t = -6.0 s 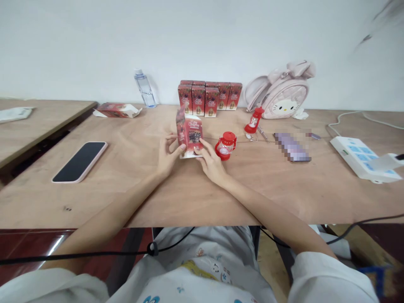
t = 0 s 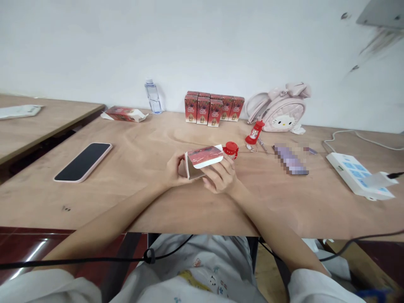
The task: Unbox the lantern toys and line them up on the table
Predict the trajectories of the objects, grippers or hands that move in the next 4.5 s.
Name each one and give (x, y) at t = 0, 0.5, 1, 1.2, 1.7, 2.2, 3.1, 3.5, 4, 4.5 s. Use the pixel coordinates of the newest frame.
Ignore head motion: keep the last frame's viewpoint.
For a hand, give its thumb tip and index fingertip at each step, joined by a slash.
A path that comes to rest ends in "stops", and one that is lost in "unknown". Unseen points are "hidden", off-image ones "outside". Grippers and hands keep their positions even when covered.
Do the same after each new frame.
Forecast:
red lantern carton: (204, 161) (196, 164) (199, 166) (199, 164) (195, 157) (195, 157) (193, 160) (193, 160) (194, 157) (202, 163)
red toy lantern: (230, 151) (230, 151) (230, 151) (230, 151) (224, 154) (216, 149) (189, 131) (190, 135) (191, 151) (200, 158)
right hand: (200, 178)/(195, 170) (200, 172)/(207, 152) (215, 165)/(213, 148) (229, 154)/(233, 141) (221, 153)/(223, 145) unknown

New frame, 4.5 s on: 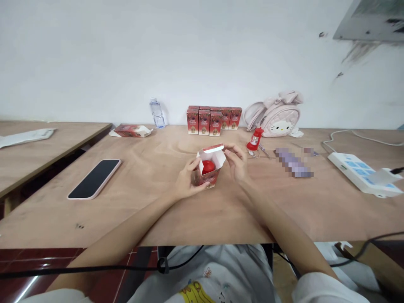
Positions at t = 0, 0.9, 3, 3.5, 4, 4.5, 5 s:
red lantern carton: (209, 171) (206, 174) (224, 122) stops
red toy lantern: (255, 140) (255, 140) (255, 140) (253, 140) (203, 169) (199, 169) (192, 163)
small white battery cover: (251, 153) (251, 153) (251, 153) (251, 153) (251, 153) (239, 159) (226, 166)
left hand: (207, 183)/(199, 158) (208, 183)/(204, 160) (208, 188)/(211, 177) (208, 187)/(210, 176) (210, 182)/(209, 167) (207, 176)/(202, 164) (201, 168)/(195, 160)
right hand: (225, 150)/(222, 149) (200, 157)/(196, 148) (220, 128)/(230, 120) (251, 133)/(255, 127) (212, 168)/(214, 169) (246, 156)/(250, 148) (226, 169)/(221, 161)

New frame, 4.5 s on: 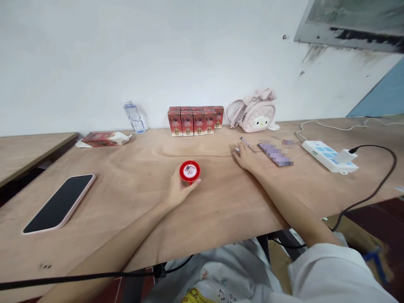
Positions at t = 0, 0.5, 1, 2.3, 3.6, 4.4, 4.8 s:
red toy lantern: (189, 173) (181, 168) (184, 170) (189, 174) (191, 175) (195, 178) (196, 180)
small white battery cover: (226, 157) (215, 166) (203, 176) (201, 181) stops
left hand: (199, 179)/(192, 167) (191, 172)/(183, 163) (190, 174)/(185, 162) (201, 183)/(184, 159) (202, 180)/(190, 163) (200, 182)/(195, 164) (202, 183)/(198, 166)
right hand: (234, 153)/(236, 145) (217, 168)/(211, 161) (206, 178)/(201, 173) (210, 173)/(206, 170) (208, 177)/(206, 174) (206, 180)/(205, 181) (203, 181)/(202, 182)

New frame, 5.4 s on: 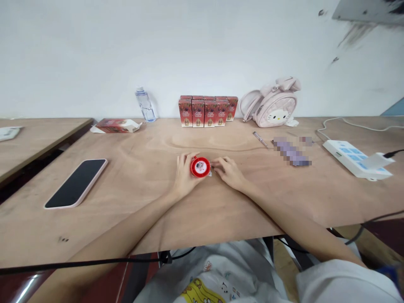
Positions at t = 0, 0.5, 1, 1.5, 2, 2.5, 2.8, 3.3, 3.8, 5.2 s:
red toy lantern: (200, 167) (201, 168) (204, 172) (203, 171) (193, 163) (196, 166) (196, 165) (196, 165) (196, 164) (204, 171)
left hand: (209, 173)/(200, 155) (209, 174)/(202, 155) (209, 176)/(207, 158) (209, 175)/(207, 160) (201, 165)/(193, 152) (205, 169)/(197, 154) (204, 168)/(196, 154) (203, 169)/(196, 154) (202, 168)/(197, 154) (208, 176)/(208, 160)
right hand: (217, 169)/(211, 165) (220, 163)/(219, 162) (211, 172)/(212, 170) (211, 171)/(214, 163) (208, 178)/(207, 173) (211, 175)/(207, 178) (208, 176)/(207, 176) (210, 177)/(208, 180) (215, 180)/(210, 177) (211, 180)/(209, 184)

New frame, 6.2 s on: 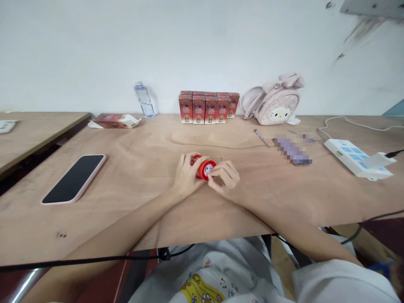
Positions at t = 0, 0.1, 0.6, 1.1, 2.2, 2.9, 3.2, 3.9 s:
red toy lantern: (204, 168) (203, 168) (202, 167) (198, 165) (197, 164) (193, 161) stops
small white battery cover: (209, 172) (208, 171) (209, 172) hidden hidden hidden (196, 161) (198, 163)
left hand: (207, 173)/(207, 158) (206, 173)/(207, 158) (206, 171)/(208, 160) (205, 169)/(212, 160) (203, 169)/(212, 161) (200, 167)/(207, 158) (194, 163)/(195, 150) (197, 165)/(197, 152)
right hand: (211, 175)/(211, 178) (211, 175)/(213, 171) (206, 177)/(212, 165) (209, 174)/(215, 166) (206, 177)/(215, 169) (213, 168)/(212, 166) (216, 165)/(209, 158) (217, 165)/(209, 163)

